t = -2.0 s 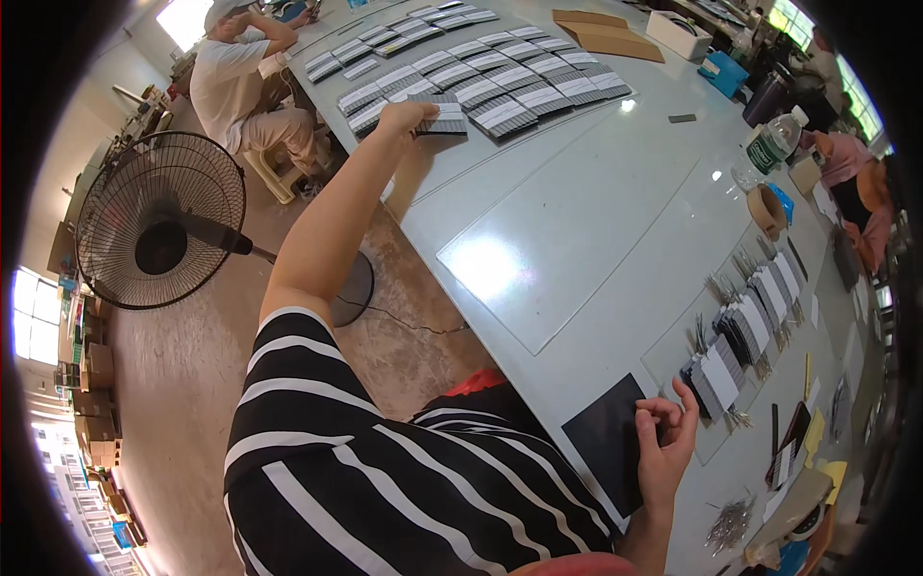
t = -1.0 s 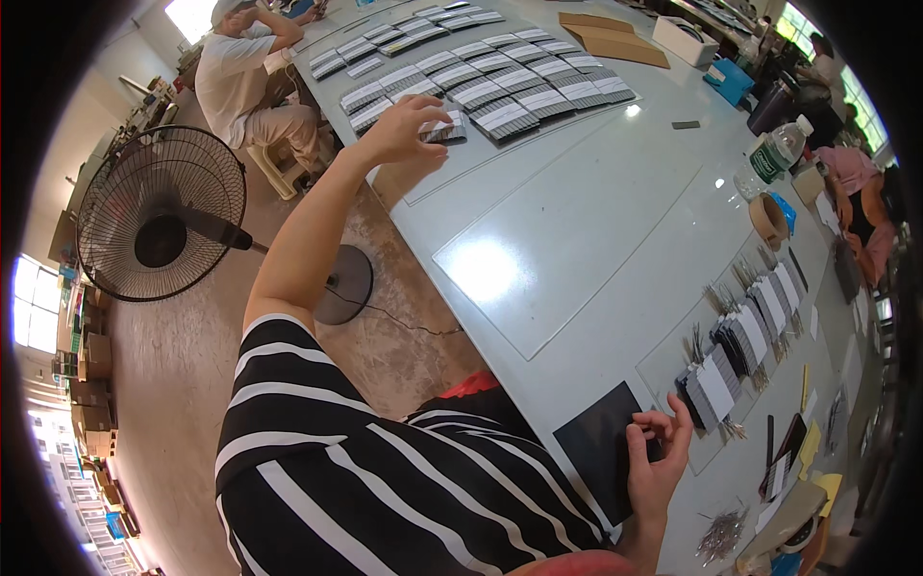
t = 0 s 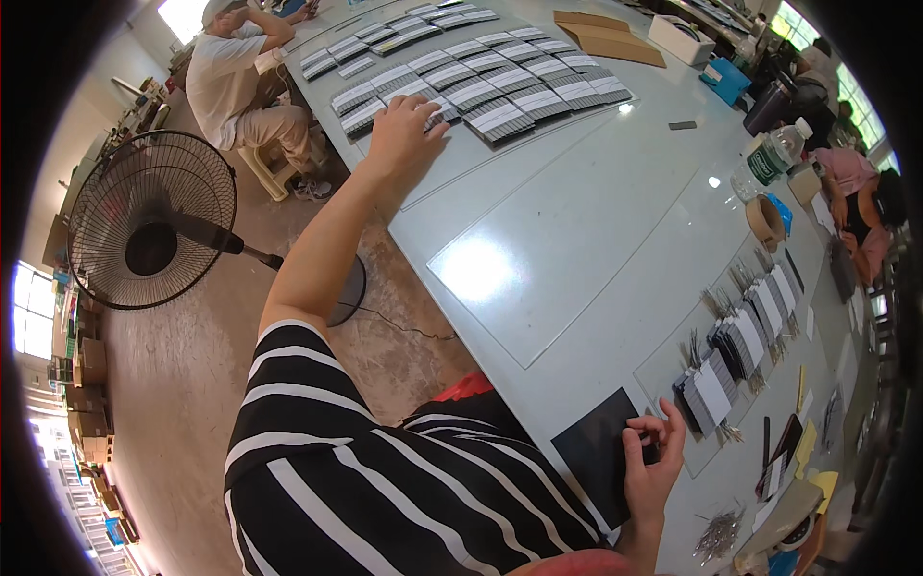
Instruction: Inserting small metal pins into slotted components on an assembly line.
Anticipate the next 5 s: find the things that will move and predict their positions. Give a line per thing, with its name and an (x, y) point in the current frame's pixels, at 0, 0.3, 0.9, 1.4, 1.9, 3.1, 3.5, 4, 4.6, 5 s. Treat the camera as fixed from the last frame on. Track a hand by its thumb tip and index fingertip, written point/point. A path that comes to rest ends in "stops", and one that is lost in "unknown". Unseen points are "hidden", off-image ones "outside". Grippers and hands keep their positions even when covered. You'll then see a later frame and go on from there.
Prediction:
left hand: (445, 126)/(438, 111) (547, 542)/(622, 550) outside outside outside (671, 343)/(680, 343) (668, 341)/(675, 346) (644, 349)/(661, 357) stops
right hand: (626, 432)/(660, 399) (640, 415)/(659, 390) (636, 391)/(656, 367) (637, 392)/(656, 368) (636, 391)/(655, 370) (602, 439)/(620, 429) (689, 462)/(694, 462) (698, 449)/(694, 450) (708, 431)/(715, 425) (712, 425)/(715, 419)

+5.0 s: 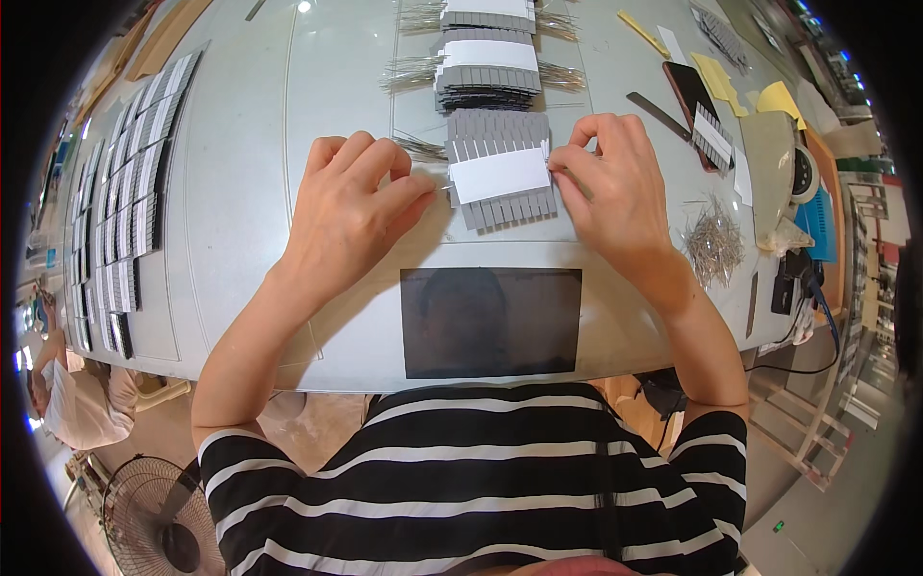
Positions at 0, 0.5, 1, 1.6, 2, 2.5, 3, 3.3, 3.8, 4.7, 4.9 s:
gray slotted cell strip with white band and wire leads: (500, 176) (503, 189) (506, 305) (503, 313) stops
left hand: (411, 200)/(423, 190) (409, 209)/(420, 197) (424, 313)/(430, 307) (490, 382)/(494, 328) (489, 378)/(497, 324) (485, 380)/(494, 328) (490, 380)/(498, 311) (473, 384)/(472, 331) (456, 354)/(452, 316) (474, 350)/(482, 316) (477, 354)/(489, 318)
right hand: (570, 170)/(564, 164) (579, 187)/(577, 186) (569, 299)/(567, 292) (566, 318)/(568, 293) (518, 317)/(506, 295) (546, 363)/(554, 317) (516, 377)/(522, 326) (514, 381)/(519, 326) (514, 377)/(514, 326) (511, 382)/(504, 326) (508, 385)/(503, 329)

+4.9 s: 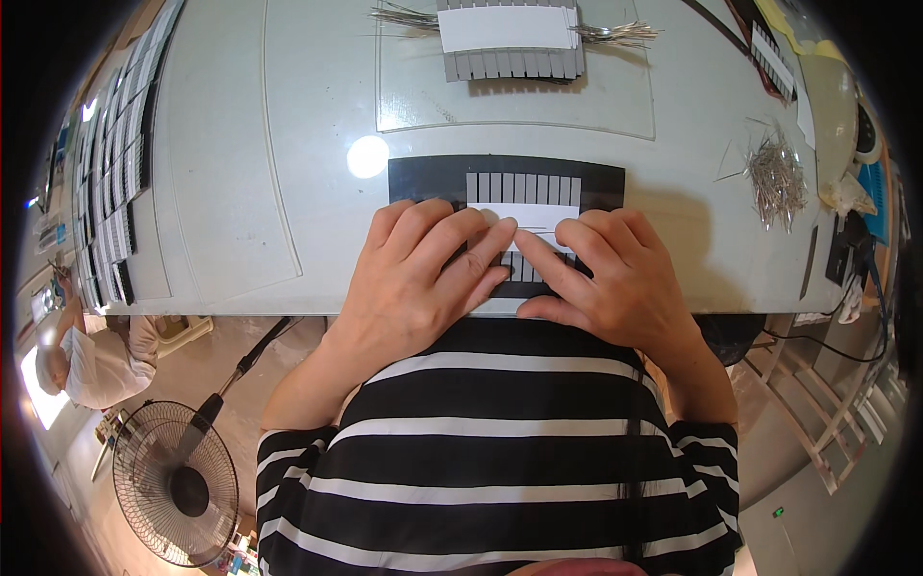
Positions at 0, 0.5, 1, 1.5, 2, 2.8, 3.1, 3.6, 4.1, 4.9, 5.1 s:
gray slotted cell strip with white band and wire leads: (524, 226) (524, 227) (521, 222) (496, 220) (496, 205) (517, 205) (528, 211) stops
piece of clear tape: hidden hidden hidden hidden hidden (767, 221) (595, 219) (579, 220) (551, 220) stops
left hand: (492, 271)/(507, 226) (499, 280)/(513, 225) (501, 286)/(516, 220) (456, 272)/(480, 219) (451, 255)/(481, 206) (491, 257)/(506, 203) (504, 267)/(518, 211) (508, 271)/(528, 214) stops
right hand: (529, 312)/(525, 242) (528, 310)/(543, 242) (524, 308)/(534, 237) (876, 213)/(876, 207) (859, 182)/(856, 186) (763, 234)/(758, 212) (605, 220)/(602, 194) (588, 223)/(587, 207) (560, 236)/(562, 222) (581, 225)/(586, 204) (568, 234)/(574, 222)

